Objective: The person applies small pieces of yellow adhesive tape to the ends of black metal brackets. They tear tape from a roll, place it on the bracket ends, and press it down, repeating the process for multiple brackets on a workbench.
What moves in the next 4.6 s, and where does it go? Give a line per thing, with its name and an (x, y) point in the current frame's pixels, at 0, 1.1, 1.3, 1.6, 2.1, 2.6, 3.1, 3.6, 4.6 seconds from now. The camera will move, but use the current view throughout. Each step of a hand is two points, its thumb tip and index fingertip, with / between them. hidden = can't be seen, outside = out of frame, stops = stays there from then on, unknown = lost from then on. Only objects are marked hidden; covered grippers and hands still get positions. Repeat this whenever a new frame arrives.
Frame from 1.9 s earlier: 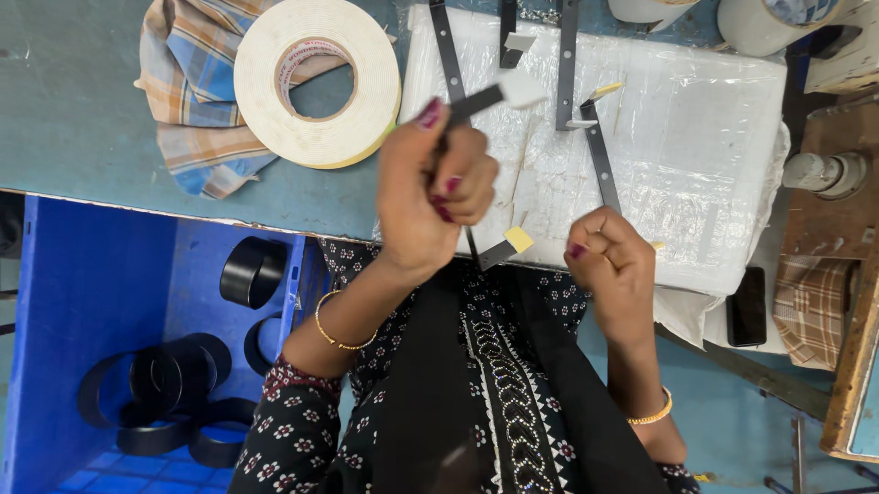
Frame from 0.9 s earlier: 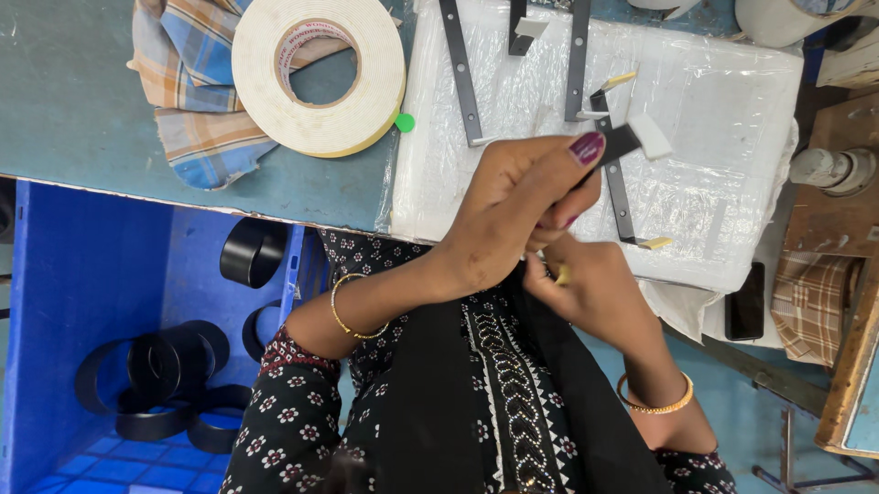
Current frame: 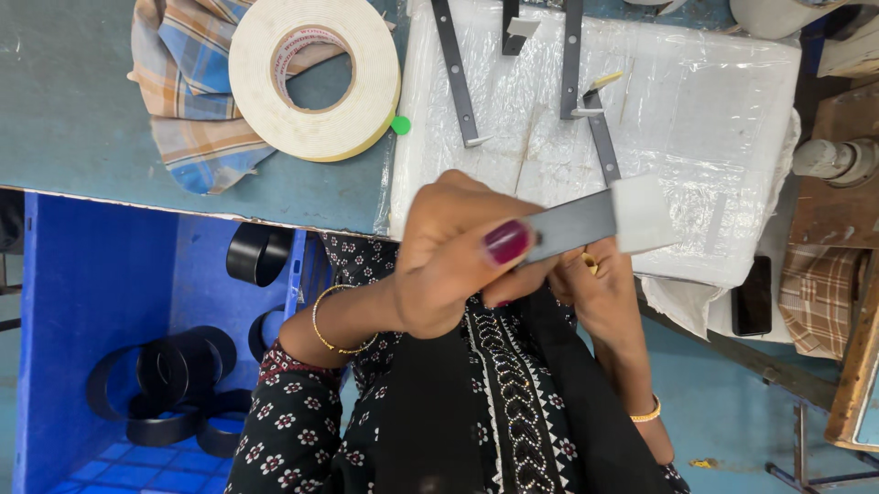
black metal bracket: (543, 247) (720, 143) (692, 118) (734, 141) (662, 124) stops
black metal bracket: (604, 148) (604, 148) (604, 148) (614, 164) (648, 159) (616, 279) (612, 258) (607, 252) (603, 261)
left hand: (513, 224)/(517, 289) (637, 259)/(661, 195) (620, 256)/(647, 222) (612, 255)/(631, 231) (638, 254)/(644, 235) (573, 303)/(568, 330) (604, 264)/(585, 293) (622, 263)/(608, 277) (640, 274)/(626, 287)
right hand: (561, 251)/(566, 284) (733, 250)/(722, 238) (692, 218)/(686, 200) (703, 229)/(697, 209) (674, 229)/(743, 164) (709, 251)/(691, 241) (782, 262)/(782, 255) (655, 270)/(680, 261) (671, 275)/(691, 270)

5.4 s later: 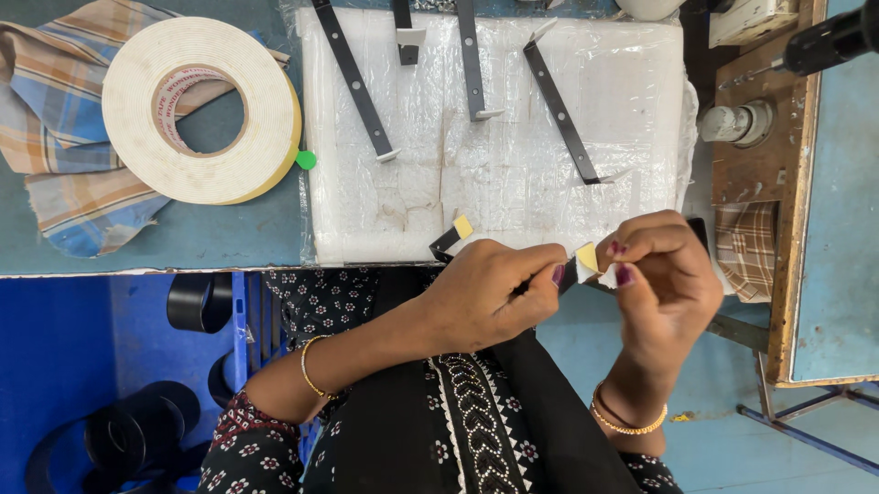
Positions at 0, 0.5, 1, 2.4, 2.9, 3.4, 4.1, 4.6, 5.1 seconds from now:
black metal bracket: (501, 272) (504, 272) (512, 262) (481, 232) (485, 233) (492, 237) (459, 256) (436, 290) (453, 256)
left hand: (553, 289)/(536, 293) (545, 278)/(537, 288) (551, 278)/(552, 286) (485, 203)/(497, 241) (489, 201)/(500, 238) (496, 208)/(512, 236) (461, 226)/(470, 264) (414, 276)/(431, 306) (277, 230)/(308, 275)
right hand: (614, 257)/(620, 247) (628, 221)/(624, 232) (604, 239)/(593, 255) (507, 239)/(518, 243) (508, 238)/(522, 240) (485, 235)/(501, 221) (503, 214)/(505, 206) (489, 243)/(485, 243) (710, 245)/(717, 236)

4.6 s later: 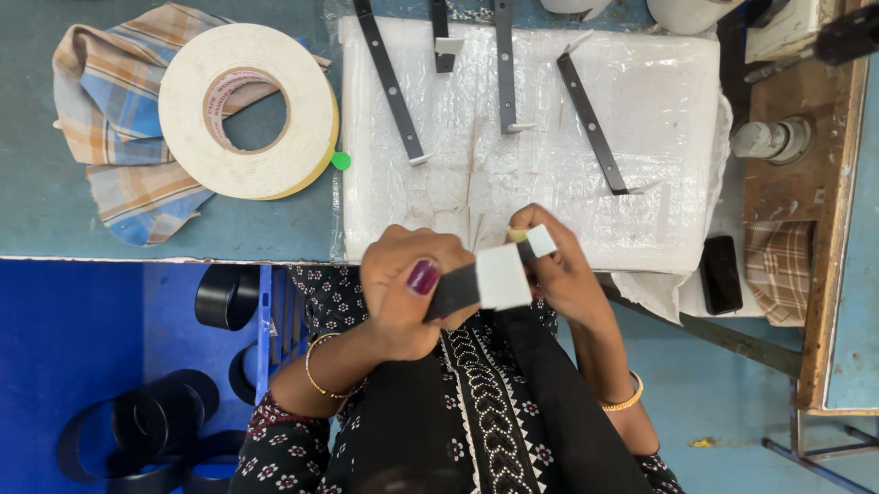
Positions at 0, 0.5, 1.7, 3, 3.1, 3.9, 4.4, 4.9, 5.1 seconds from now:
roll of white foam tape with yellow backing: (249, 111) (249, 111) (249, 111) (341, 131) (347, 139) (250, 113) (253, 121) stops
black metal bracket: (467, 288) (490, 254) (408, 189) (433, 82) (433, 82) (433, 82) (469, 107) (476, 238) (486, 244)
small piece of yellow tape: hidden hidden hidden hidden hidden (599, 172) (579, 201) (660, 282) (628, 285)
left hand: (447, 273)/(459, 304) (320, 223)/(344, 268) (317, 117)/(344, 94) (415, 232)/(373, 146) (416, 240)/(380, 154) (347, 169)/(310, 111) (481, 204)/(494, 177) (540, 287)/(528, 280) (550, 294)/(530, 291)
right hand: (513, 249)/(509, 249) (740, 262)/(747, 254) (487, 308)/(485, 289) (434, 202)/(451, 148) (446, 194)/(458, 160) (606, 178)/(632, 170) (591, 205)/(613, 188) (673, 280)/(691, 267) (646, 286)/(668, 266)

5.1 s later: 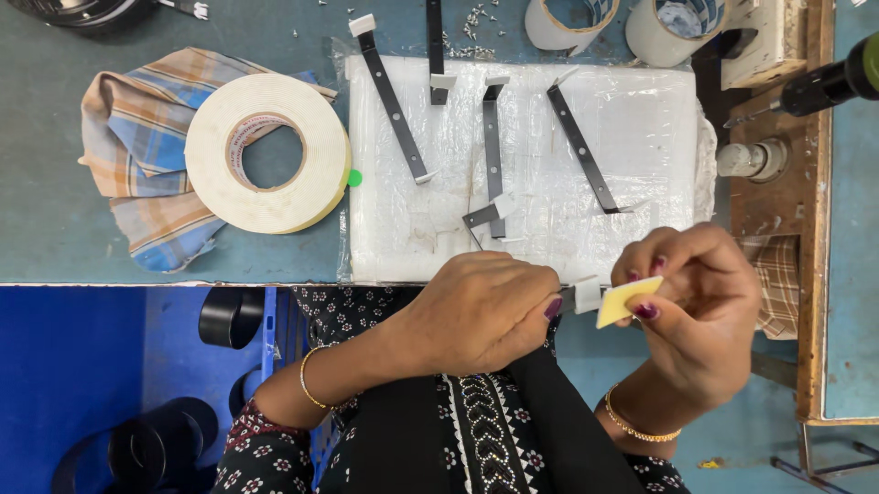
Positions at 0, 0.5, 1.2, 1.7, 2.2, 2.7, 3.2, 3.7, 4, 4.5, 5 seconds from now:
roll of white foam tape with yellow backing: (268, 154) (268, 154) (268, 154) (268, 154) (279, 147) (380, 189) (283, 161) (241, 159) stops
black metal bracket: (492, 263) (491, 260) (501, 195) (543, 190) (540, 168) (540, 168) (540, 168) (540, 168) (552, 178) (578, 208) (603, 270)
small piece of yellow tape: (626, 301) (611, 288) (618, 255) (601, 262) (584, 242) (584, 242) (584, 242) (584, 242) (584, 242) (612, 255) (591, 225)
small piece of yellow tape: hidden hidden hidden hidden hidden hidden (617, 189) (688, 193) (686, 200) (703, 216) (678, 277)
left hand: (552, 311)/(532, 309) (552, 311)/(539, 300) (577, 292)/(566, 280) (460, 227)/(420, 135) (342, 234)/(300, 179) (448, 282)/(404, 211) (345, 237)/(298, 187) (429, 167)/(408, 120) (559, 126)/(542, 108) (589, 177)/(577, 148) (617, 306)/(626, 249)
right hand: (644, 302)/(663, 282) (623, 287)/(645, 261) (611, 264)/(635, 250) (605, 262)/(607, 250) (570, 240)/(584, 203) (468, 249)/(485, 210) (628, 196)/(624, 195) (697, 199)/(717, 197) (696, 208)/(716, 202) (716, 226)/(724, 219) (695, 278)/(704, 265)

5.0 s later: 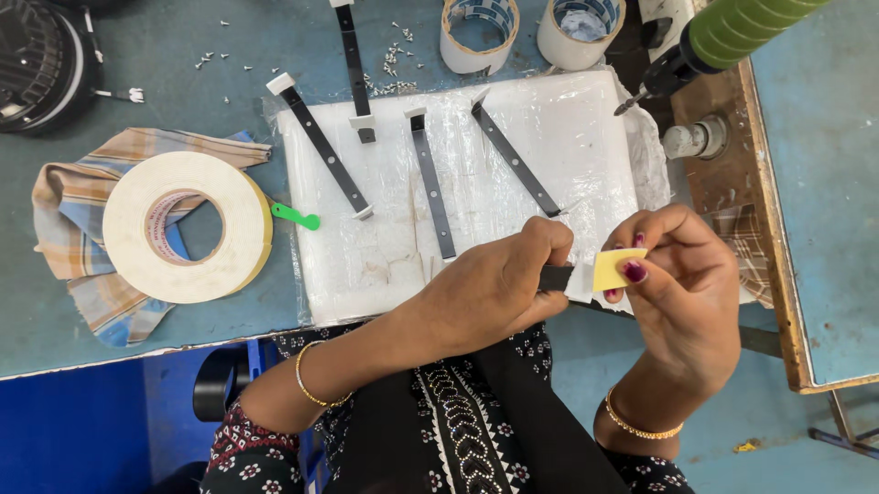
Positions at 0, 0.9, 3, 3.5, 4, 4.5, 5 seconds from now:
roll of white foam tape with yellow backing: (187, 226) (187, 226) (187, 226) (201, 211) (312, 253) (140, 247) (144, 257)
black metal bracket: (529, 274) (497, 249) hidden hidden hidden hidden hidden
small piece of yellow tape: (532, 229) (479, 180) hidden hidden hidden hidden hidden
small piece of yellow tape: hidden hidden hidden hidden (445, 271) (573, 207) (573, 229)
left hand: (564, 306)/(554, 249) (583, 284)/(575, 263) (273, 163)/(203, 97) (306, 280)/(235, 236) (413, 327)/(357, 262) (252, 260)/(184, 234) (467, 253)/(469, 242)
right hand: (632, 266)/(639, 252) (602, 267)/(667, 239) (535, 222)/(531, 197) (413, 261)/(405, 214) (447, 272)/(452, 261) (593, 211)/(601, 212) (585, 233)/(592, 226)

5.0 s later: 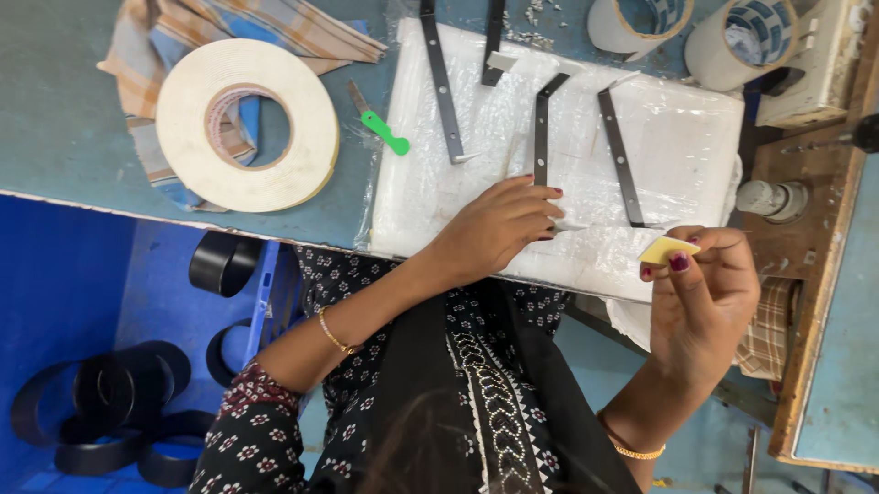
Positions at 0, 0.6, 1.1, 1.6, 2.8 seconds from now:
roll of white foam tape with yellow backing: (247, 125) (247, 125) (247, 125) (247, 125) (408, 179)
black metal bracket: (541, 158) (524, 254) (518, 241) (536, 211) (568, 151)
small piece of yellow tape: (668, 251) (634, 283) (632, 272) (633, 267) hidden
left hand: (545, 237)/(551, 227) (585, 282)/(563, 275) (597, 292)/(576, 281) (611, 286)/(589, 274) (479, 280)/(429, 193)
right hand: (681, 259)/(688, 255) (646, 287)/(655, 274) (628, 277)/(710, 258) (630, 277)/(643, 254) (470, 253)/(494, 199)

